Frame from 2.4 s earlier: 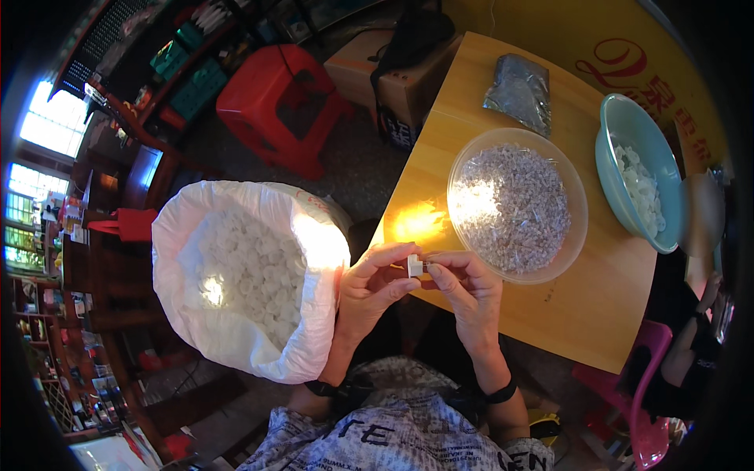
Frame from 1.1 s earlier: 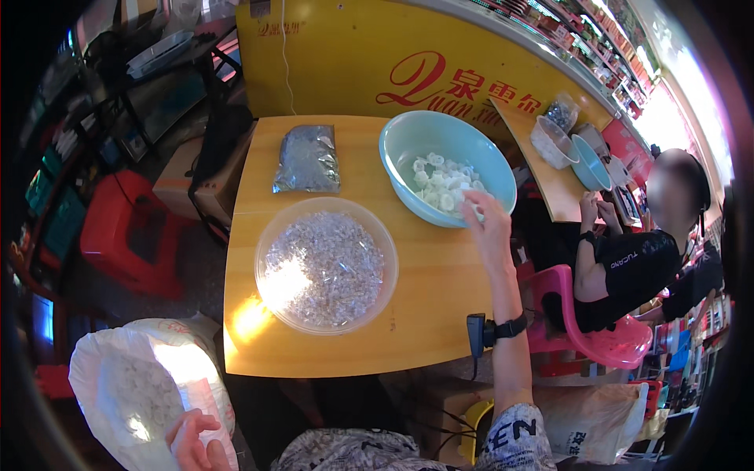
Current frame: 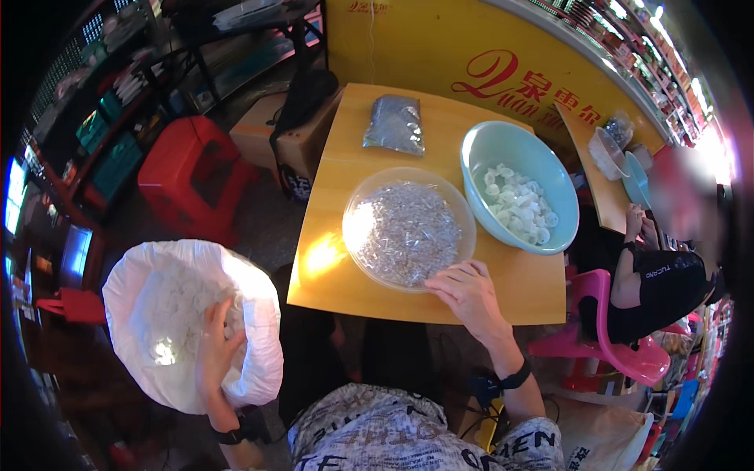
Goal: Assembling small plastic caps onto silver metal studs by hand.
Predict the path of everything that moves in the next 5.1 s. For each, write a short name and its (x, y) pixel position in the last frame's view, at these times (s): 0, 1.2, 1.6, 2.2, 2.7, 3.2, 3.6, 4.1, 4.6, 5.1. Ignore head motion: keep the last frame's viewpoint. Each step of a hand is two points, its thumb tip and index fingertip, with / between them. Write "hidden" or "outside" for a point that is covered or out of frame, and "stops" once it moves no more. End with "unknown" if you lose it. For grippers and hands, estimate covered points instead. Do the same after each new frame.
small white plastic cap: hidden (204, 319) hidden hidden hidden hidden hidden (362, 247) (349, 229) (347, 229)
small silver metal stud: hidden hidden (410, 257) (410, 266) hidden hidden hidden (388, 233) (360, 220) (363, 215)
left hand: (243, 336)/(229, 301) (213, 323)/(206, 311) (281, 379)/(286, 372) (405, 276)/(407, 272) (330, 233)/(336, 222) (363, 231)/(368, 228) (347, 244)/(355, 236) (364, 249)/(372, 238) (356, 240)/(346, 217) (334, 238)/(339, 224)
right hand: (434, 289)/(432, 281) (411, 270)/(414, 269) (417, 262)/(417, 259) (418, 275)/(419, 271) (396, 253)/(394, 248) (429, 264)/(429, 260) (404, 274)/(403, 270) (397, 239)/(391, 237) (375, 217)/(368, 215) (375, 214)/(368, 213)

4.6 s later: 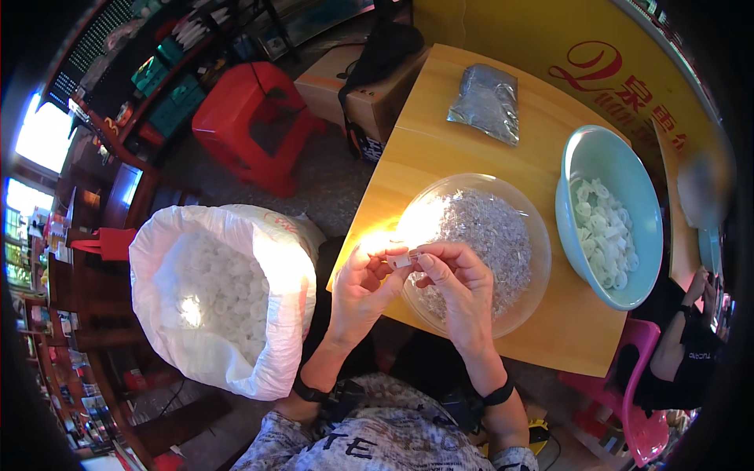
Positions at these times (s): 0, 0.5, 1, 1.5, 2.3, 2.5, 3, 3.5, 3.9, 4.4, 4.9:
small white plastic cap: (399, 260) (398, 257) (395, 251) (383, 254) (388, 257) (389, 258) (396, 265) (408, 281) (451, 313) (614, 270) hidden
small silver metal stud: (413, 258) (418, 252) (413, 255) (399, 252) (401, 255) (404, 260) (411, 266) (421, 284) (460, 316) hidden hidden
left hand: (406, 274)/(399, 246) (381, 266)/(390, 249) (390, 262)/(390, 234) (369, 259)/(377, 235) (375, 262)/(379, 237) (381, 270)/(380, 240) (393, 284)/(390, 247) (407, 298)/(403, 258) (448, 332)/(452, 297) (432, 356)/(444, 345) (386, 292)/(401, 290)
right hand: (431, 260)/(424, 253) (432, 254)/(425, 248) (422, 268)/(420, 256) (408, 266)/(407, 256) (412, 267)/(409, 255) (416, 267)/(415, 257) (425, 269)/(422, 262) (430, 292)/(427, 282) (464, 321)/(465, 308) (619, 283)/(621, 278) (529, 352)/(551, 329)

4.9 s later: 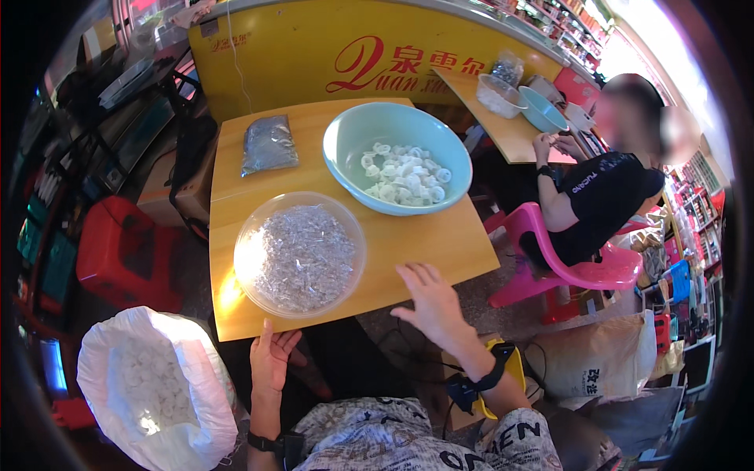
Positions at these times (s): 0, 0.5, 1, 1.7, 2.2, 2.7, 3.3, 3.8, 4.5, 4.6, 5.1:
small white plastic cap: hidden hidden hidden hidden hidden (179, 378) (166, 428) (317, 341) hidden hidden hidden
yellow wooden table: (328, 203) (332, 200) (339, 225) (327, 245) stops
left hand: (265, 323)/(278, 317) (266, 320)/(278, 316) (267, 352)/(283, 348) (165, 411)/(155, 398) (204, 373)/(172, 346) (186, 377)/(173, 368) (188, 419)/(158, 411) (326, 340)/(323, 328) (228, 327)/(234, 312) (218, 328)/(224, 315) (240, 336)/(246, 328)
right hand: (406, 295)/(406, 267) (404, 287)/(401, 258) (417, 321)/(412, 292) (325, 320)/(310, 296) (349, 327)/(335, 314) (336, 312)/(330, 309) (329, 312)/(323, 301) (334, 323)/(342, 321) (287, 342)/(297, 335) (286, 343)/(296, 335) (272, 336)/(268, 321)

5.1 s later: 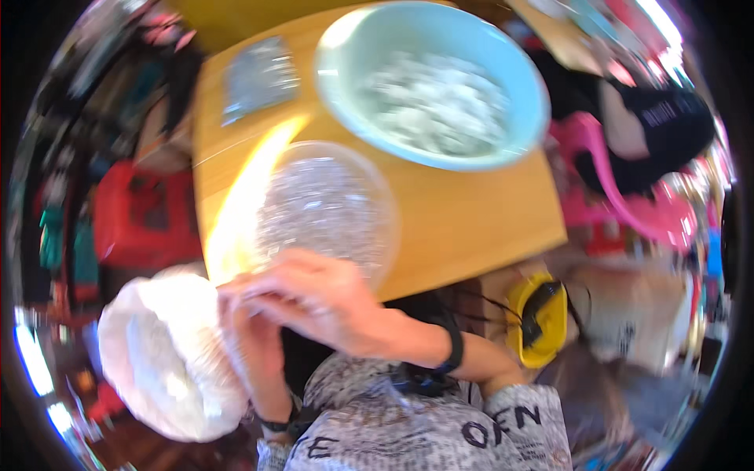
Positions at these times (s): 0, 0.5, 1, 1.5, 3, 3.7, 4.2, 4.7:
small white plastic cap: hidden (258, 267) (239, 261) hidden (235, 281) hidden hidden hidden
left hand: (237, 298)/(244, 285) (255, 275)/(250, 238) (238, 271)/(229, 240) (312, 261)/(314, 234) (244, 286)/(223, 254) (419, 312)/(422, 312) (486, 259)/(483, 261) (481, 284)/(489, 275)
right hand: (263, 304)/(254, 288) (288, 260)/(284, 255) (260, 259)/(255, 252) (220, 262)/(225, 251) (266, 239)/(264, 226) (207, 159)/(218, 160) unknown

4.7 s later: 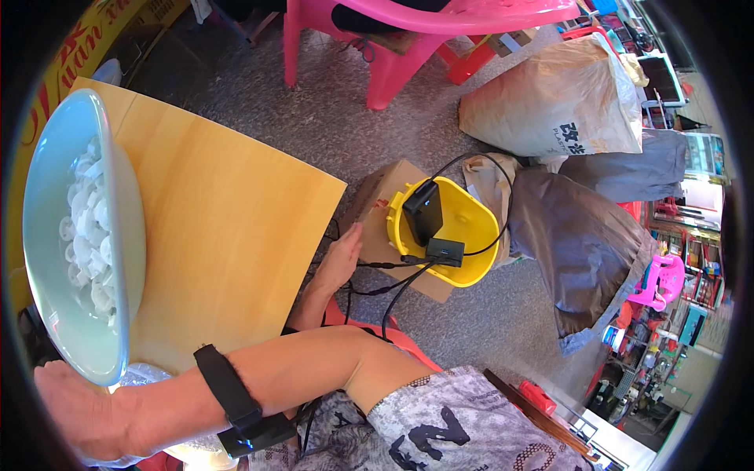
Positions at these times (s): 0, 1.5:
left hand: (358, 244)/(358, 225) (306, 392)/(303, 364)

